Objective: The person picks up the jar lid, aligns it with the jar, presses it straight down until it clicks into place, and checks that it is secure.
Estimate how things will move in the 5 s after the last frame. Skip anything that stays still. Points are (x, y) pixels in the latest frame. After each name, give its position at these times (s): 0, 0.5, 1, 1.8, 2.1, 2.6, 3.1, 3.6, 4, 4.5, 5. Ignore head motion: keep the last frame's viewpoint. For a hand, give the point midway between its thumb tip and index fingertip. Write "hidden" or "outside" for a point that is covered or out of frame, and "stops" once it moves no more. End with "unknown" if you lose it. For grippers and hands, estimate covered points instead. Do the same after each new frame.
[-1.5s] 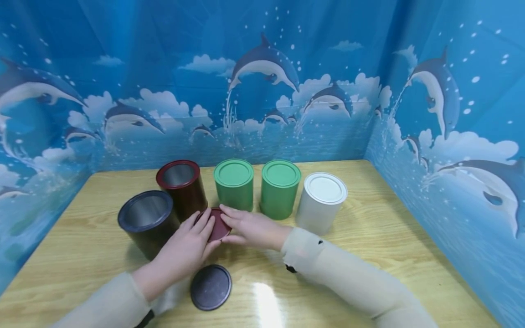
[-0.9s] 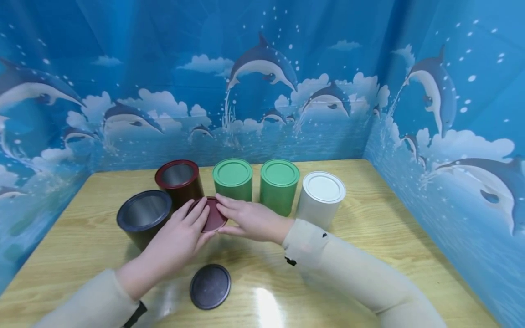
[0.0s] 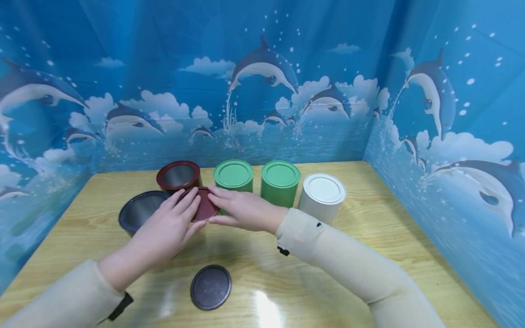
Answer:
dark red round lid: (200, 204) (196, 197) (190, 191) (183, 183) (183, 182) (183, 183) (182, 183) (181, 182) (181, 180) (181, 177) (179, 175)
left hand: (202, 211) (197, 203) (193, 197) (185, 188) unknown
right hand: (207, 208) (202, 200) (197, 195) (188, 186) stops

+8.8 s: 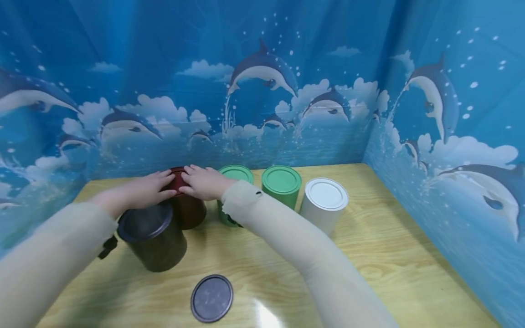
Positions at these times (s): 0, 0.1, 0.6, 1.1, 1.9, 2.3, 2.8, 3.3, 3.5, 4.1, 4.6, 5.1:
right hand: (177, 182) (175, 182) (176, 182) (175, 184) (177, 183) (179, 183) (177, 187) (178, 188) (179, 188) (180, 191) (185, 188) (187, 192)

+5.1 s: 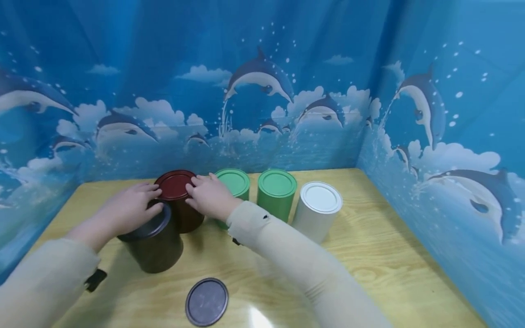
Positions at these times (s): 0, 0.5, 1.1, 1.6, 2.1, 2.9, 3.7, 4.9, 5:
black round lid: (207, 302) (207, 302) (207, 302) (207, 302) (207, 302) (207, 301) (208, 302) (208, 290) (208, 288)
left hand: (164, 199) (167, 201) (173, 204) (181, 224) (191, 266) (199, 303) (201, 307) (206, 300) (206, 298)
right hand: (184, 195) (181, 201) (190, 209) (197, 225) (212, 249) (215, 287) (215, 297) (211, 293) (212, 292)

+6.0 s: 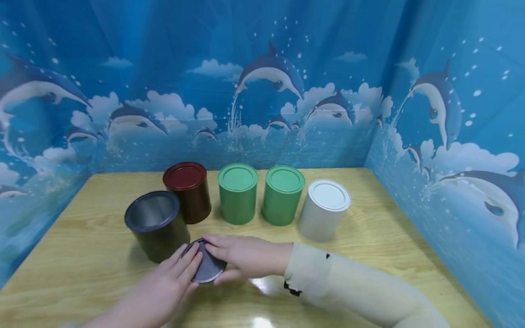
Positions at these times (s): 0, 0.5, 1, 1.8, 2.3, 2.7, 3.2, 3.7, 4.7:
black round lid: (204, 261) (194, 245) (180, 228) (155, 225) (154, 221) (153, 218) (155, 213) stops
left hand: (202, 269) (192, 255) (176, 240) (153, 238) (151, 232) (152, 227) (150, 223) (149, 219) (152, 216)
right hand: (208, 264) (198, 248) (182, 232) (160, 230) (156, 226) (155, 222) (154, 217) (153, 215) (151, 213)

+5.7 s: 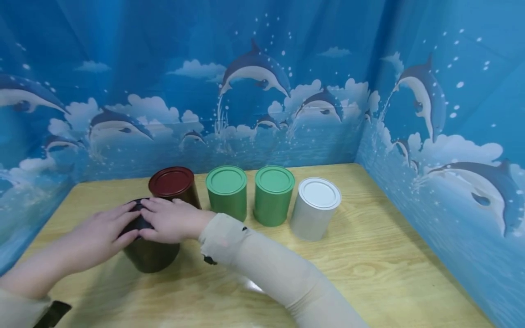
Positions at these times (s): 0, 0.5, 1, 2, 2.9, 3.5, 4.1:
left hand: (142, 222) (141, 223) (132, 254) (136, 221) (134, 225) stops
right hand: (135, 222) (135, 222) (139, 241) (135, 219) (138, 222) (141, 225) (142, 229)

